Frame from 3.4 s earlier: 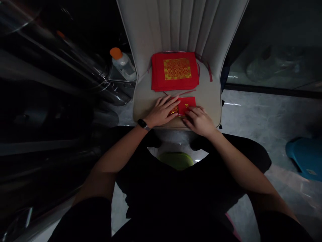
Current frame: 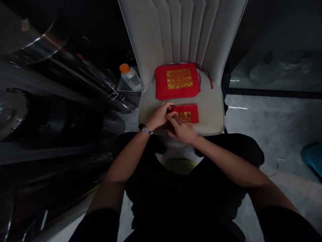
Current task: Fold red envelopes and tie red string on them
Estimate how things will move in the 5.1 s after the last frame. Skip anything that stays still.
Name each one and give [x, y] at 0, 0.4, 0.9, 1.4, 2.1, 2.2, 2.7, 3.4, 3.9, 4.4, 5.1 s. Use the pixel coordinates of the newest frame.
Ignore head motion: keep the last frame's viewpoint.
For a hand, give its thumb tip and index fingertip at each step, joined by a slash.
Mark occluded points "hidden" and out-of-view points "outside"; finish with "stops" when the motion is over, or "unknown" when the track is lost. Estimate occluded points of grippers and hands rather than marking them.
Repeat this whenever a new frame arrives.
left hand: [173, 111]/[174, 106] [172, 115]/[179, 111] [177, 122]/[180, 109] [175, 124]/[174, 107] [170, 119]/[177, 111] [171, 119]/[178, 116] [181, 122]/[179, 120] [179, 121]/[181, 116] [179, 119]/[181, 116] [179, 120]/[182, 108] [179, 121]/[182, 112]
right hand: [168, 129]/[165, 115] [191, 111]/[196, 105] [189, 113]/[191, 103] [190, 109]/[191, 107] [185, 121]/[180, 119] [187, 119]/[183, 117] [196, 102]/[198, 107] [196, 102]/[198, 117] [187, 106]/[189, 107] [186, 120]/[178, 115] [186, 120]/[180, 117]

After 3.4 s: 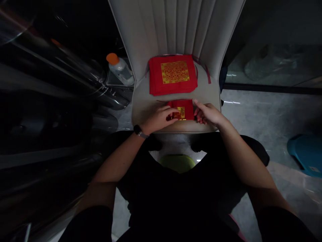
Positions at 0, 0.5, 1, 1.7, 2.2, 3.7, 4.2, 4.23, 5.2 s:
left hand: [176, 118]/[177, 114] [176, 117]/[178, 113] [175, 118]/[178, 104] [175, 118]/[178, 109] [175, 118]/[178, 112] [175, 118]/[176, 106] [176, 117]/[177, 104] [176, 117]/[177, 104] [176, 117]/[172, 100]
right hand: [193, 98]/[195, 114] [183, 102]/[186, 104] [182, 117]/[174, 112] [182, 117]/[176, 114] [183, 120]/[176, 115] [189, 116]/[184, 113] [187, 127]/[186, 114] [187, 127]/[187, 113] [180, 128]/[186, 112]

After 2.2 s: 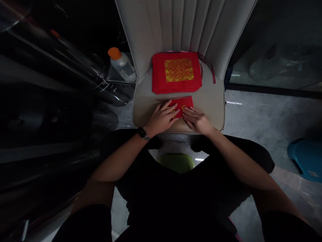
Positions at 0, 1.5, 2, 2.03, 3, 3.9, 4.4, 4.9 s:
left hand: [177, 118]/[180, 111] [177, 118]/[179, 105] [178, 117]/[179, 103] [178, 117]/[180, 104] [178, 117]/[175, 99] [172, 106]/[171, 103] [164, 111]/[166, 106] [161, 120]/[167, 107]
right hand: [185, 119]/[179, 115] [192, 117]/[187, 112] [189, 128]/[189, 114] [190, 127]/[190, 113] [182, 128]/[189, 111] [180, 113]/[176, 104] [167, 121]/[162, 113] [169, 120]/[163, 114]

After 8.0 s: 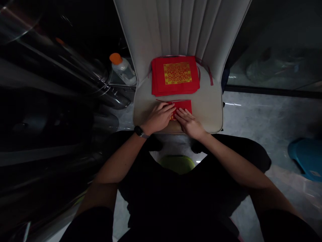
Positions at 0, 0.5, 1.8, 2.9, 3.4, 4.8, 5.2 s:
left hand: [171, 114]/[177, 108] [175, 117]/[177, 109] [167, 103]/[168, 103] [166, 121]/[169, 107] [172, 117]/[175, 113] [174, 115]/[176, 107] [174, 115]/[177, 106]
right hand: [182, 122]/[172, 115] [180, 130]/[176, 113] [178, 117]/[174, 107] [186, 105]/[186, 101] [187, 101]/[188, 98] [184, 108]/[182, 101] [184, 107]/[184, 101]

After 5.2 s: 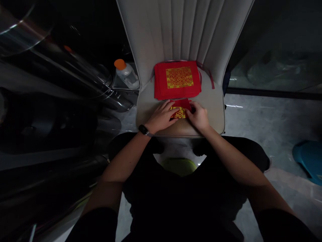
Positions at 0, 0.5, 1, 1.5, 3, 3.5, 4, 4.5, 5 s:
small red envelope with gold print: [179, 110] [179, 109] [179, 109] [179, 109] [179, 110] [177, 109] [173, 115] [174, 115] [180, 114]
left hand: [176, 119]/[179, 109] [175, 119]/[179, 106] [176, 119]/[180, 109] [177, 118]/[180, 109] [177, 118]/[174, 101] [175, 117]/[175, 101] [157, 118]/[163, 104] [161, 115]/[166, 111] [168, 118]/[177, 111]
right hand: [186, 110]/[186, 104] [184, 119]/[175, 113] [186, 120]/[177, 114] [185, 135]/[187, 114] [184, 124]/[184, 113] [180, 113]/[178, 103] [162, 125]/[156, 119] [180, 112]/[184, 105] [187, 111]/[190, 101]

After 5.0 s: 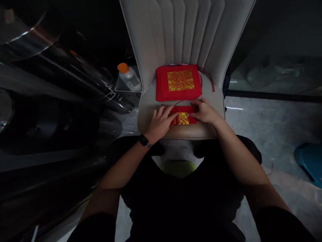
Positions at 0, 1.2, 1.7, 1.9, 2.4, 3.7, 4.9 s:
left hand: [169, 119]/[178, 113] [179, 123]/[179, 114] [177, 119]/[177, 116] [172, 115]/[177, 111] [173, 118]/[181, 113] [178, 117]/[183, 107] [169, 103]/[171, 108]
right hand: [188, 113]/[190, 103] [187, 107]/[193, 107] [189, 115]/[182, 109] [187, 119]/[179, 115] [186, 124]/[181, 115] [190, 118]/[189, 111] [169, 123]/[168, 113]

